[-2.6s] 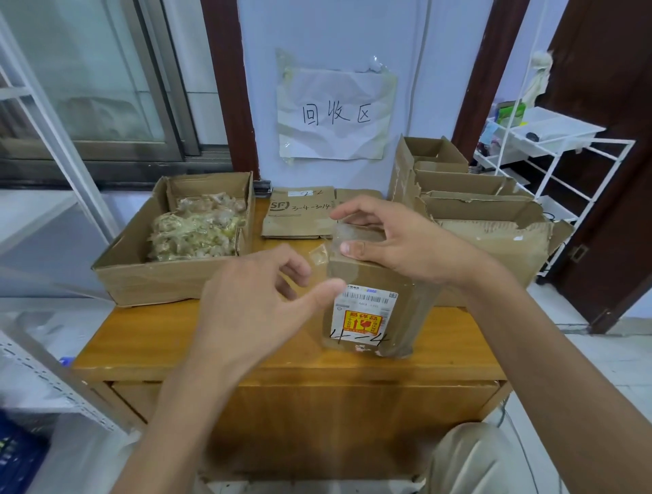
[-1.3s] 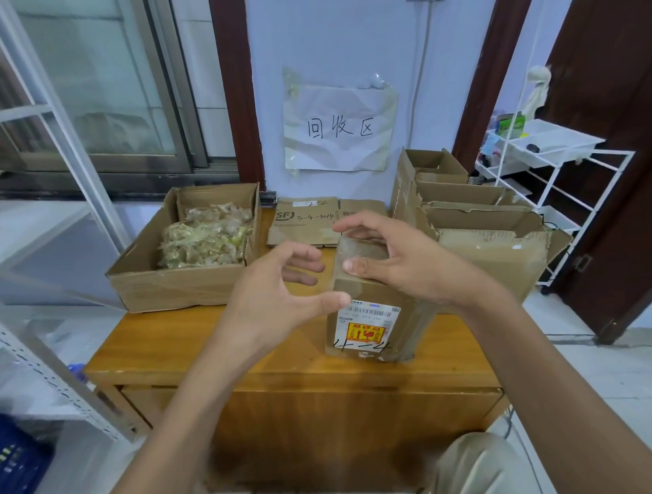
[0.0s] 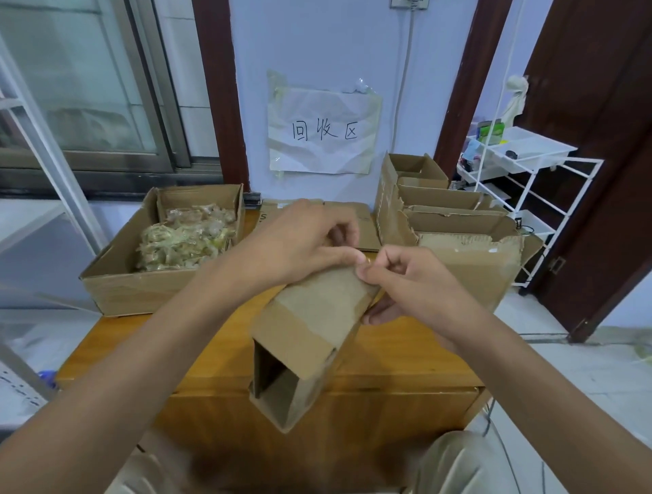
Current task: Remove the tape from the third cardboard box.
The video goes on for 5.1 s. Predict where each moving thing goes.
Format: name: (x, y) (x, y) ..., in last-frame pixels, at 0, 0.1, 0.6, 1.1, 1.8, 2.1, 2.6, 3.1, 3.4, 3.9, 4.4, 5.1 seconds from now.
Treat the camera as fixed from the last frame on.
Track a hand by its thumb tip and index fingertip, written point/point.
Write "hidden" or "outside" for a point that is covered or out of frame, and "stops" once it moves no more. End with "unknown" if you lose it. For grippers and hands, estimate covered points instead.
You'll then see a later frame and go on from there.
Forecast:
small cardboard box with yellow stickers: (311, 336) (307, 317) (321, 296) (324, 308) (312, 298) (313, 301) (315, 300) (315, 302) (316, 302) (314, 301) (314, 299) (308, 298)
strip of clear packing tape: (367, 263) (362, 252) (345, 257) (359, 275) (353, 263) (353, 269) (350, 260) (358, 252) (360, 255) (358, 264) (357, 251) (351, 240)
left hand: (373, 251)/(356, 244) (364, 208)/(343, 208) (350, 338)/(325, 225) (347, 336)/(332, 239) (332, 321)/(326, 235) (334, 320)/(326, 233) (337, 317)/(327, 232) (334, 319)/(326, 234) (336, 317)/(328, 232) (333, 318)/(326, 236) (340, 306)/(325, 227) (332, 288)/(315, 225)
right hand: (358, 269)/(377, 285) (372, 266)/(382, 283) (391, 281)/(383, 259) (368, 309)/(372, 299) (368, 302)/(373, 305) (361, 298)/(349, 279) (353, 276)/(365, 274) (381, 272)/(372, 268) (380, 282)/(365, 286) (373, 284)/(378, 295) (355, 277)/(373, 281) (364, 265)/(370, 257)

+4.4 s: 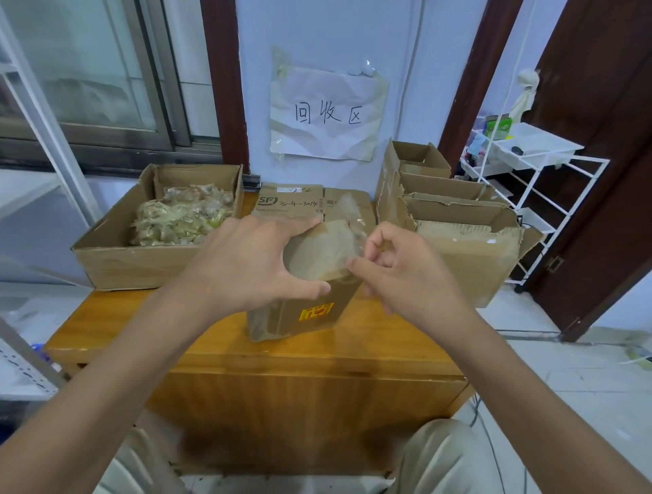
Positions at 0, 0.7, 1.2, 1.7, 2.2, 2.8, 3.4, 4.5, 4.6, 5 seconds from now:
small cardboard box with yellow stickers: (308, 278) (301, 278) (300, 277) (316, 270) (287, 281) (293, 298) (309, 315) (309, 317) (312, 318) (313, 337)
strip of clear packing tape: (354, 232) (348, 221) (354, 229) (345, 235) (341, 284) (344, 338) (374, 302) (369, 303) (371, 302) (369, 358)
left hand: (333, 286)/(323, 207) (326, 267)/(312, 205) (324, 267)/(308, 202) (345, 295)/(319, 207) (285, 349)/(293, 278) (277, 360)/(292, 311) (313, 358)/(308, 259) (316, 367)/(302, 274) (321, 366)/(309, 273) (314, 383)/(335, 283)
right hand: (350, 258)/(369, 263) (360, 247)/(367, 240) (360, 255)/(373, 265) (343, 235)/(358, 240) (329, 302)/(342, 305) (348, 338)/(340, 356) (380, 301)/(377, 313) (322, 351)/(348, 294) (320, 354)/(333, 295) (331, 396)/(325, 349)

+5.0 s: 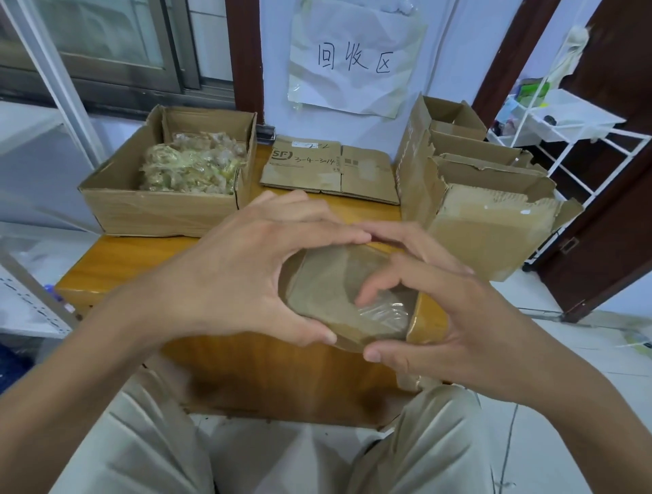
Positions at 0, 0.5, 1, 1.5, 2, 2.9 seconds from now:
small cardboard box with yellow stickers: (339, 295) (338, 319) (336, 320) (346, 301) (343, 290) (332, 275)
strip of clear packing tape: (402, 321) (410, 348) (415, 338) (413, 307) (423, 292) (399, 245)
left hand: (339, 342)/(365, 240) (349, 354)/(372, 258) (352, 342)/(366, 247) (365, 342)/(356, 238) (346, 345)/(333, 236) (335, 327)/(312, 230)
right hand: (358, 356)/(355, 308) (364, 323)/(371, 330) (399, 299)/(404, 309) (386, 294)/(402, 303) (418, 283)/(424, 293) (406, 264)/(395, 278)

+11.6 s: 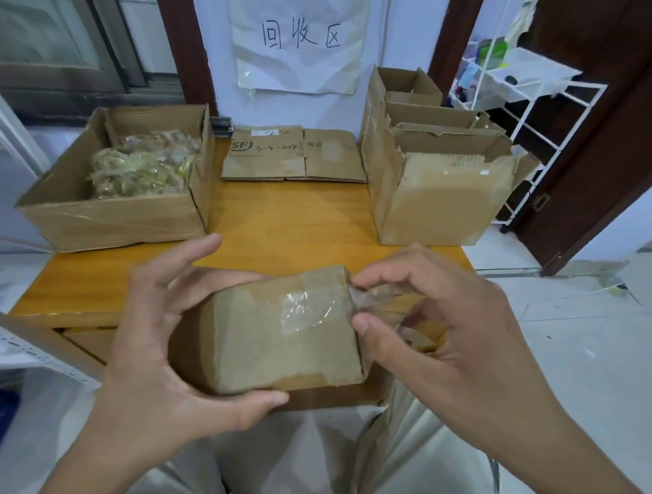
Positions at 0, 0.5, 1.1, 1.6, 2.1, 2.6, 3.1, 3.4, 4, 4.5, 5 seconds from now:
small cardboard box with yellow stickers: (280, 332) (280, 348) (294, 364) (296, 370) (297, 355) (267, 325) (272, 329) (293, 341) (308, 350) (309, 347) (259, 249)
strip of clear packing tape: (375, 301) (367, 311) (379, 310) (384, 302) (393, 297) (360, 280) (342, 288) (350, 260) (358, 253) (376, 273) (348, 183)
left hand: (293, 415)/(240, 241) (274, 417)/(224, 255) (290, 402)/(239, 242) (282, 408)/(252, 243) (283, 399)/(253, 235) (275, 387)/(208, 236) (249, 369)/(204, 227) (266, 331)/(230, 222) (271, 324)/(240, 223) (295, 364)/(254, 246) (242, 254)/(202, 120)
right hand: (357, 321)/(356, 285) (348, 344)/(334, 267) (350, 344)/(343, 219) (378, 310)/(381, 231) (364, 318)/(356, 249) (334, 342)/(349, 214) (318, 382)/(327, 263) (315, 356)/(309, 305) (313, 335)/(330, 291) (350, 291)/(359, 313) (316, 271)/(324, 217)

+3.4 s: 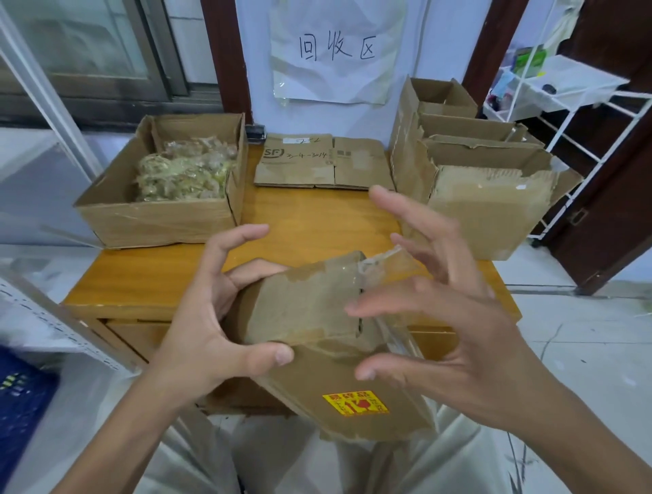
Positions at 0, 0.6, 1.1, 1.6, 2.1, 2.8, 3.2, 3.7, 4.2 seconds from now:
small cardboard box with yellow stickers: (326, 348) (341, 358) (341, 355) (300, 259) (283, 237) (279, 230) (285, 233) stops
strip of clear packing tape: (385, 273) (393, 267) (411, 287) (388, 199) (363, 190) (359, 187) (365, 199) (360, 205) (359, 204)
left hand: (304, 337)/(269, 230) (309, 331)/(278, 231) (328, 370)/(291, 254) (284, 263)/(253, 135) (279, 243)/(253, 147) (291, 236)/(261, 143) (299, 240)/(274, 136) stops
right hand: (349, 365)/(346, 315) (347, 344)/(365, 303) (386, 304)/(390, 325) (353, 283)/(362, 231) (360, 194)/(344, 192) (384, 177)/(345, 168) (349, 193)/(346, 184) (359, 175)/(364, 192) (351, 195)/(353, 196)

